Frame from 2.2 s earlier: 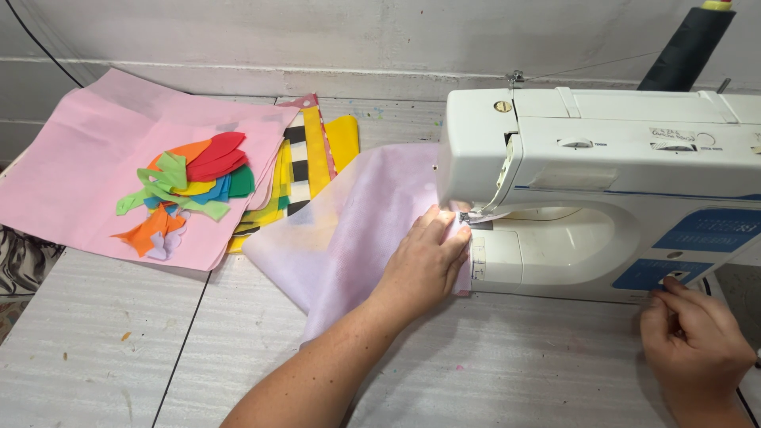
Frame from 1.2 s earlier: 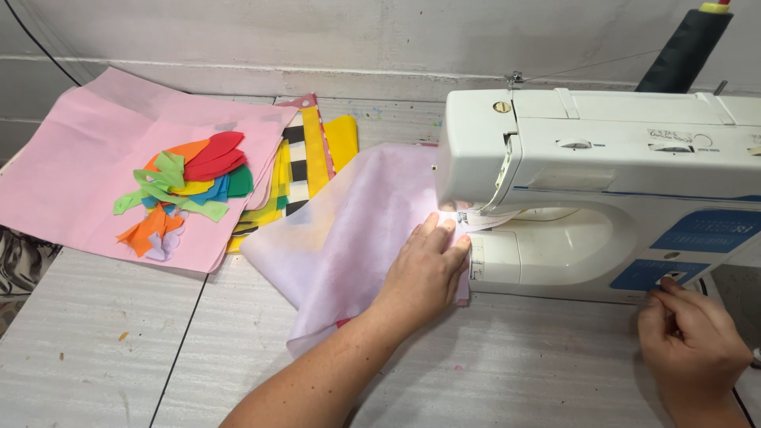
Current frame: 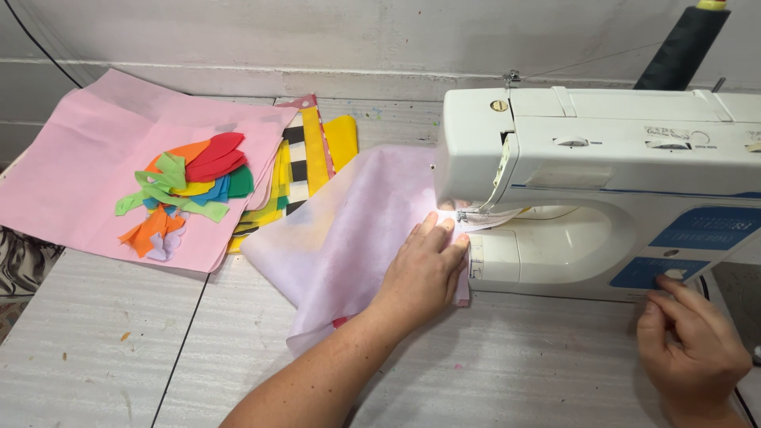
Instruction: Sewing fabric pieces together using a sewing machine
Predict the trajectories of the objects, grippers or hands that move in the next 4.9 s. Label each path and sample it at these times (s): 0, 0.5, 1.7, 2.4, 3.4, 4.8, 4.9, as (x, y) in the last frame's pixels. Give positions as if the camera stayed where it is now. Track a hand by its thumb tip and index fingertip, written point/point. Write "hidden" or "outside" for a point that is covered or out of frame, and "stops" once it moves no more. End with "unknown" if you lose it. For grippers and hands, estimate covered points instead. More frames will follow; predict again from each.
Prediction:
lavender fabric piece: (353, 239) (355, 237) (355, 227) (354, 225) (353, 223) stops
left hand: (462, 260)/(466, 240) (462, 253)/(464, 238) (461, 250)/(464, 228) (453, 269)/(454, 265) (455, 263)/(461, 243) (456, 264)/(458, 230) (455, 265)/(457, 229)
right hand: (654, 299)/(653, 292) (642, 300)/(641, 293) (470, 278)/(460, 297) (481, 285)/(477, 279) (471, 285)/(464, 266) (468, 269)/(464, 251) (467, 266)/(462, 249)

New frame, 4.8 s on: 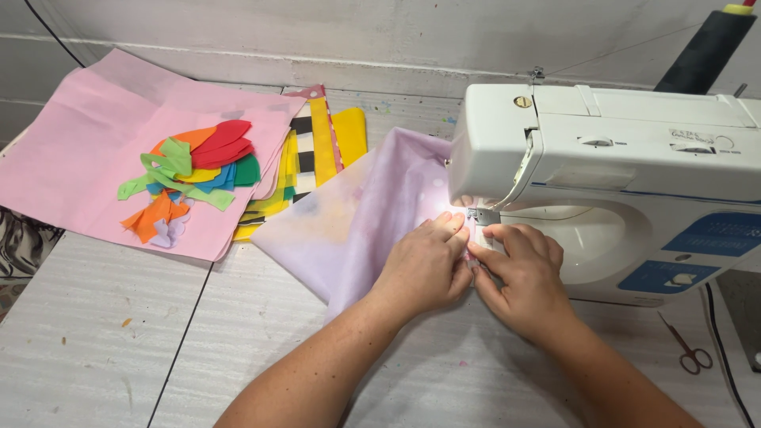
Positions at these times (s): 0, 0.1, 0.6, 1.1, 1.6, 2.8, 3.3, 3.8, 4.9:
left hand: (464, 262)/(467, 228) (463, 263)/(466, 227) (466, 261)/(466, 223) (470, 260)/(466, 225) (473, 255)/(458, 233) (463, 239)/(452, 239) (456, 229)/(450, 232) (456, 223)/(455, 224) (450, 223)/(453, 234)
right hand: (475, 268)/(472, 249) (475, 264)/(470, 247) (475, 260)/(470, 244) (476, 255)/(471, 243) (479, 250)/(472, 243) (477, 235)/(476, 234) (473, 231)/(474, 233) (476, 229)/(480, 235) (477, 241)/(469, 237)

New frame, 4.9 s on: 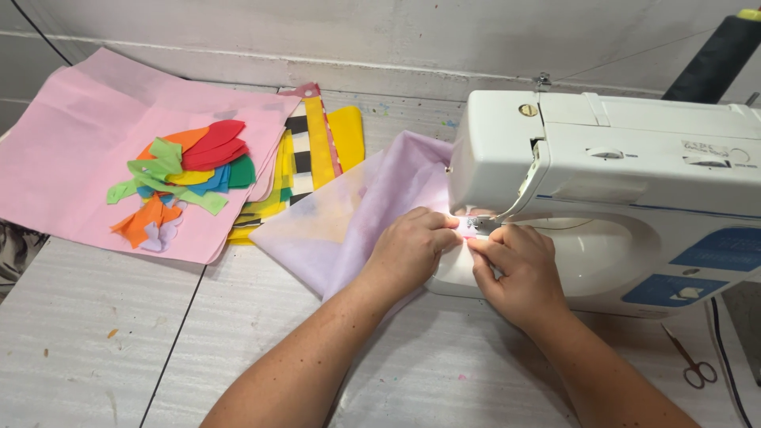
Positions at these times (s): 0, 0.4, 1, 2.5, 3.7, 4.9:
left hand: (450, 233)/(453, 244) (454, 237)/(453, 245) (454, 246)/(452, 249) (468, 245)/(465, 223) (463, 250)/(460, 222) (463, 249)/(464, 223)
right hand: (478, 251)/(469, 248) (480, 250)/(473, 248) (478, 249)/(471, 247) (476, 252)/(475, 237) (500, 406)/(493, 395) (673, 318)/(667, 310)

